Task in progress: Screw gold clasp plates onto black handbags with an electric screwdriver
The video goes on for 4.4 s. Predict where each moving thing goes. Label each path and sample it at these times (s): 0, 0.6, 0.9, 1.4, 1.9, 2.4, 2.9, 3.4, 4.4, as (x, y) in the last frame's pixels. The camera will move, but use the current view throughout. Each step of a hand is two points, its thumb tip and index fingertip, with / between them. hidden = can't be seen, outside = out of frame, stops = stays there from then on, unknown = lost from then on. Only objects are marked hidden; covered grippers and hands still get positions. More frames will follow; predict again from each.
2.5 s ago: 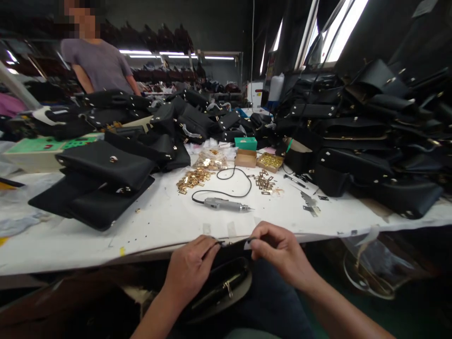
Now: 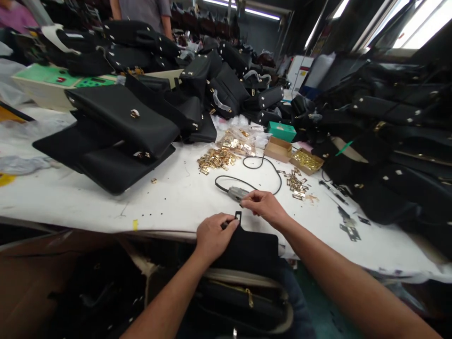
gold clasp plate: (241, 203) (241, 216) (239, 215) (238, 216) (238, 213) (237, 212) (237, 217) stops
left hand: (235, 220)/(236, 221) (237, 220)/(237, 213) (237, 220)/(238, 215) (236, 216)/(239, 215) (236, 214)/(238, 216) (236, 218)/(237, 215) (235, 227)/(238, 226) (235, 228)/(240, 224) (238, 228)/(238, 230)
right hand: (240, 201)/(242, 203) (242, 215)/(240, 215) (243, 212)/(237, 214) (241, 215)/(234, 214) (242, 214)/(235, 212) (242, 214)/(236, 214) (242, 215)/(236, 215) (241, 212)/(236, 213) (240, 219)/(238, 215)

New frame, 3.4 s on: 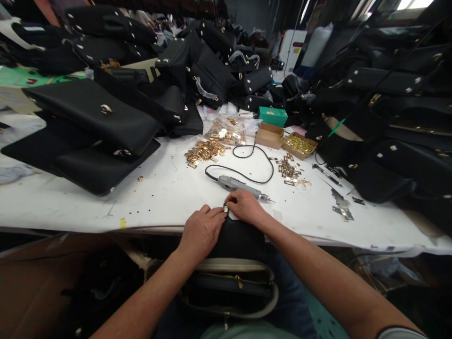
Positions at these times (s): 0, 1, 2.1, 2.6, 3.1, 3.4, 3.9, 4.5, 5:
black handbag: (230, 264) (233, 262) (232, 265) (232, 265) (232, 263) (230, 260) (236, 247) (234, 243) (235, 248)
left hand: (222, 219)/(228, 215) (225, 219)/(226, 221) (222, 225)/(228, 220) (223, 225)/(228, 219) (222, 224)/(228, 218) (223, 223)/(227, 220) (221, 230)/(228, 216) (226, 224)/(228, 212) (226, 223)/(228, 213)
right hand: (230, 203)/(225, 204) (228, 210)/(226, 206) (226, 210)/(226, 205) (227, 211)/(227, 205) (230, 212)/(227, 205) (229, 212)/(226, 204) (229, 212)/(224, 202) (296, 183)/(292, 181) (288, 181)/(287, 182)

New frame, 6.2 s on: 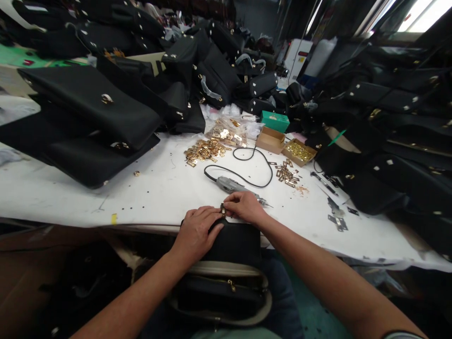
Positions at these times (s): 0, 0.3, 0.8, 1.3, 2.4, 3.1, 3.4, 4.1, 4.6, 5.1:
black handbag: (223, 267) (223, 267) (224, 268) (225, 264) (228, 263) (233, 246) (233, 247) (233, 247) (229, 261) (225, 271)
gray electric screwdriver: (237, 188) (237, 188) (237, 188) (237, 188) (237, 188) (245, 175) (320, 166) (328, 166) (307, 167) (254, 180)
left hand: (221, 224)/(226, 216) (221, 224)/(225, 214) (220, 225)/(226, 216) (220, 225)/(227, 215) (219, 224)/(227, 213) (220, 224)/(225, 211) (218, 226)/(224, 212) (220, 228)/(224, 212) (228, 227)/(228, 212) (230, 228)/(229, 214)
right hand: (225, 205)/(224, 206) (224, 206)/(223, 207) (226, 206)/(224, 208) (227, 204)/(226, 208) (226, 205)/(224, 208) (251, 181)/(250, 175) (312, 160)/(310, 164) (320, 159)/(320, 164) (305, 157)/(299, 164) (245, 173)/(244, 179)

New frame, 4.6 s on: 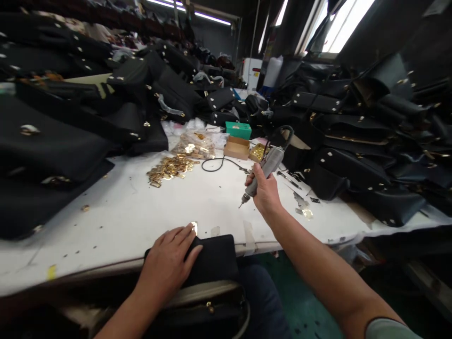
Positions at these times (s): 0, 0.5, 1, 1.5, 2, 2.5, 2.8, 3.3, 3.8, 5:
black handbag: (201, 286) (197, 299) stops
gray electric screwdriver: (264, 171) (217, 193) (212, 195) (217, 189) (204, 189) (194, 191) (192, 191) (190, 193) (211, 196) (211, 201)
right hand: (256, 164)/(256, 170) (201, 189)/(205, 195) (195, 192)/(201, 197) (193, 188)/(199, 189) (178, 194)/(186, 193) (172, 201)/(178, 209) (167, 202)/(178, 211) (164, 211)/(175, 206) (192, 196)/(197, 203) (189, 202)/(194, 210)

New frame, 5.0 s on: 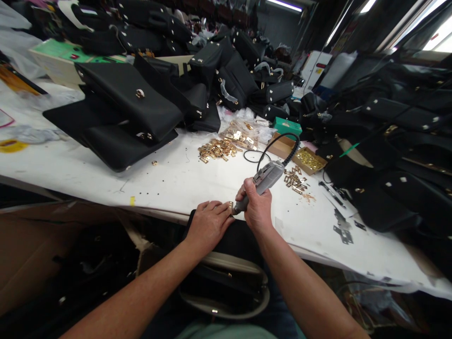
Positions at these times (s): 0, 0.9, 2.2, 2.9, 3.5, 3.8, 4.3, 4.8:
gray electric screwdriver: (258, 186) (255, 181) (258, 186) (257, 183) (261, 184) (264, 185) (249, 183) (232, 182)
left hand: (232, 219)/(236, 211) (232, 219)/(232, 201) (233, 212)/(227, 211) (233, 209)/(227, 210) (231, 216)/(229, 214) stops
right hand: (246, 179)/(244, 188) (241, 176)/(240, 182) (238, 184)/(241, 195) (238, 183)/(240, 192) (243, 182)/(244, 194) (248, 180)/(247, 193) (229, 186)/(234, 197) (216, 189)/(225, 194)

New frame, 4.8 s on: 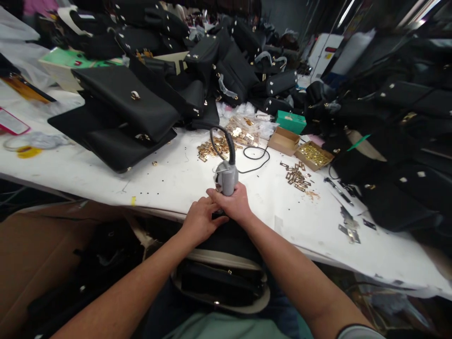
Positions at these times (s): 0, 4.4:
black handbag: (222, 260) (314, 120)
gray electric screwdriver: (226, 182) (243, 189)

